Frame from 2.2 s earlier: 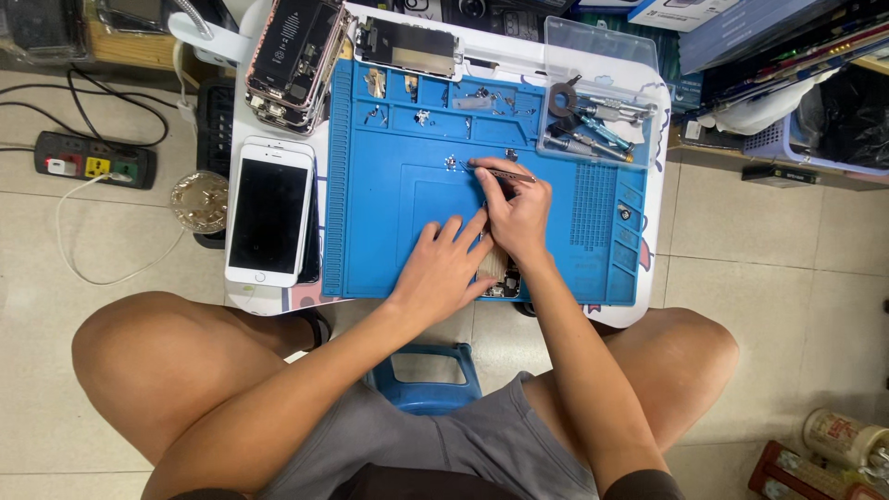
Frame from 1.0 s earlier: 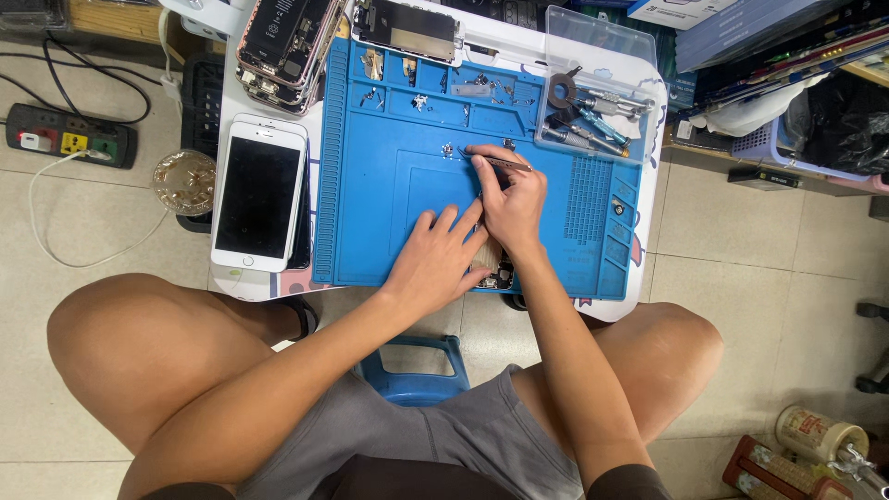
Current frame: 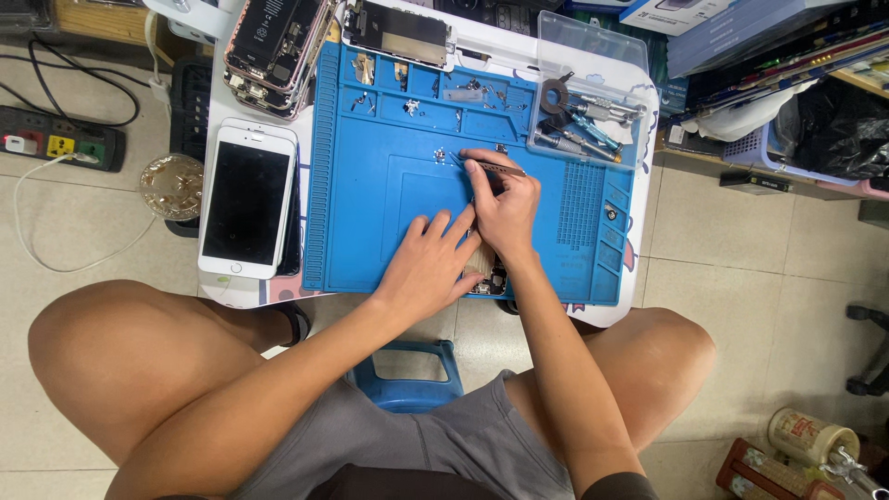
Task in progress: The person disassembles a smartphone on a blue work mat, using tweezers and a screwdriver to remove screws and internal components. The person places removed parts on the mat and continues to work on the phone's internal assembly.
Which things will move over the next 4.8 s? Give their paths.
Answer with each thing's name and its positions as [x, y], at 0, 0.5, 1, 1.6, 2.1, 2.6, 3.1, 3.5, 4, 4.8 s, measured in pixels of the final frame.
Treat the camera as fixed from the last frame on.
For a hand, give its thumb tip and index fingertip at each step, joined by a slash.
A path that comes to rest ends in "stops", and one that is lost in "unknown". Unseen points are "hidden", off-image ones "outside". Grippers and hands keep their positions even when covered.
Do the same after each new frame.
metal tweezers: [495, 167] [491, 169] [490, 168] [568, 206] [542, 230] stops
blue-handled screwdriver: [594, 133] [594, 133] [594, 133] [594, 133] [594, 133] [594, 133] [597, 131] [610, 118] [601, 178] [598, 172]
right hand: [473, 160]/[463, 155] [470, 160]/[460, 152] [468, 161]/[460, 153] [554, 190]/[550, 180] [547, 229]/[526, 214] [607, 163]/[604, 158] [604, 145]/[610, 134] [621, 127]/[620, 118] [582, 175]/[591, 175] [580, 177]/[583, 185]

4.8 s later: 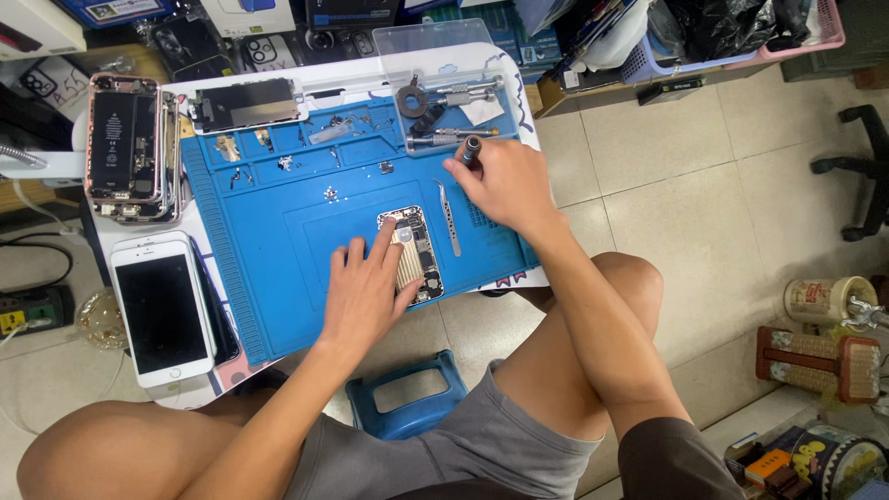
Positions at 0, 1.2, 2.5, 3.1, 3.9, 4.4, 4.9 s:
blue-handled screwdriver: [469, 151] [458, 168] [488, 161] [477, 171] [451, 172] [415, 194] [412, 196]
right hand: [455, 163]/[464, 168] [453, 178]/[462, 180] [471, 166]/[477, 150] [467, 156]/[462, 177] [439, 169]/[440, 173] [401, 193]/[407, 194] [399, 198]/[405, 197]

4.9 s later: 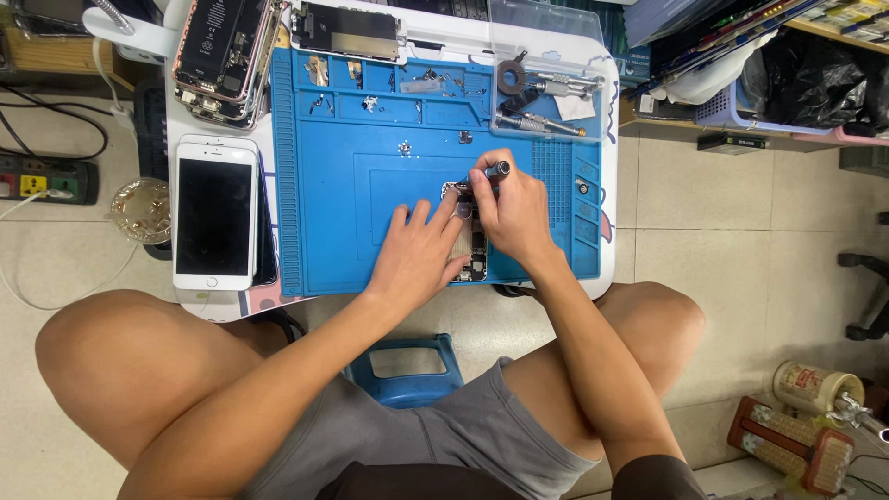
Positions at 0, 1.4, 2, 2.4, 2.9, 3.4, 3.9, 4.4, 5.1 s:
right hand: [475, 173]/[480, 173] [462, 170]/[473, 170] [472, 167]/[470, 150] [471, 165]/[468, 152] [466, 167]/[465, 156] [463, 169]/[471, 157] stops

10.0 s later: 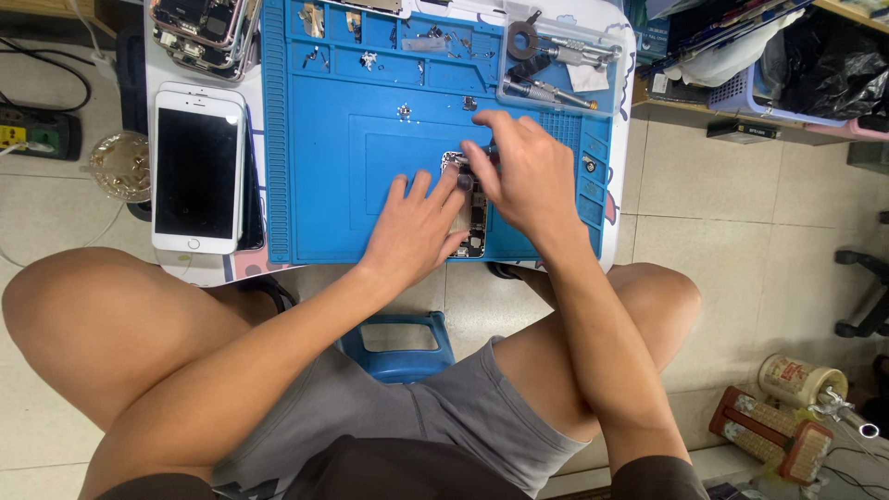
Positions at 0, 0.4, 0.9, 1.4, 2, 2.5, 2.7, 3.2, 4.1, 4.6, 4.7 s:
blue-handled screwdriver: [485, 151] [495, 149] [501, 146] [495, 149] [497, 147] [486, 141] [498, 139] [488, 143] stops
right hand: [473, 145]/[477, 118] [484, 150]/[484, 121] [492, 143]/[494, 121] [482, 145]/[483, 129] [481, 141]/[484, 129] [478, 136]/[470, 102] [478, 123]/[486, 103] [479, 139]/[472, 112] [471, 149]/[478, 120] [477, 148]/[477, 126] [478, 154]/[476, 129]

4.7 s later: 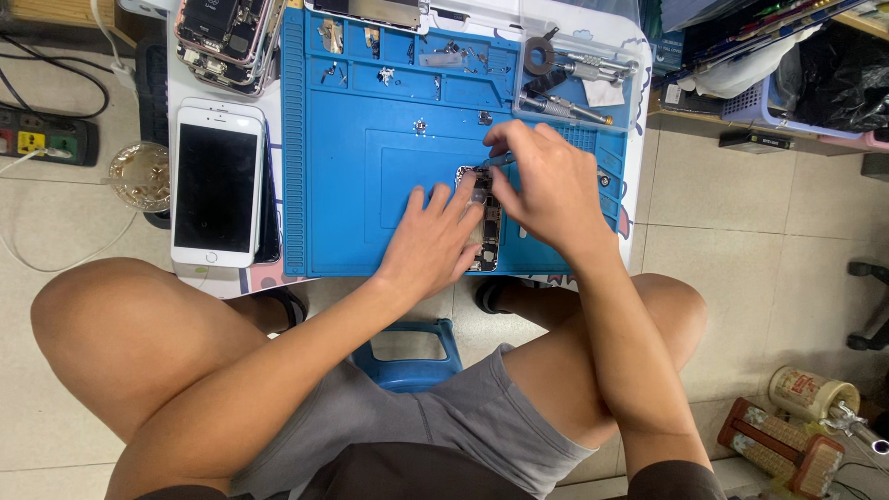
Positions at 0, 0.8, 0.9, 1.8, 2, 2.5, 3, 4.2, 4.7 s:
blue-handled screwdriver: [499, 160] [502, 159] [505, 156] [548, 138] [592, 104] [590, 85] [583, 93] stops
silver screwdriver: [593, 71] [593, 71] [593, 71] [593, 71] [593, 71] [593, 71] [588, 69] [536, 143] [540, 143]
right hand: [493, 170]/[492, 146] [489, 156]/[493, 138] [493, 151]/[498, 138] [528, 139]/[527, 119] [578, 108]/[577, 87] [586, 86]/[579, 74] [606, 71]/[603, 62] [533, 139]/[538, 144] [530, 140]/[533, 139]

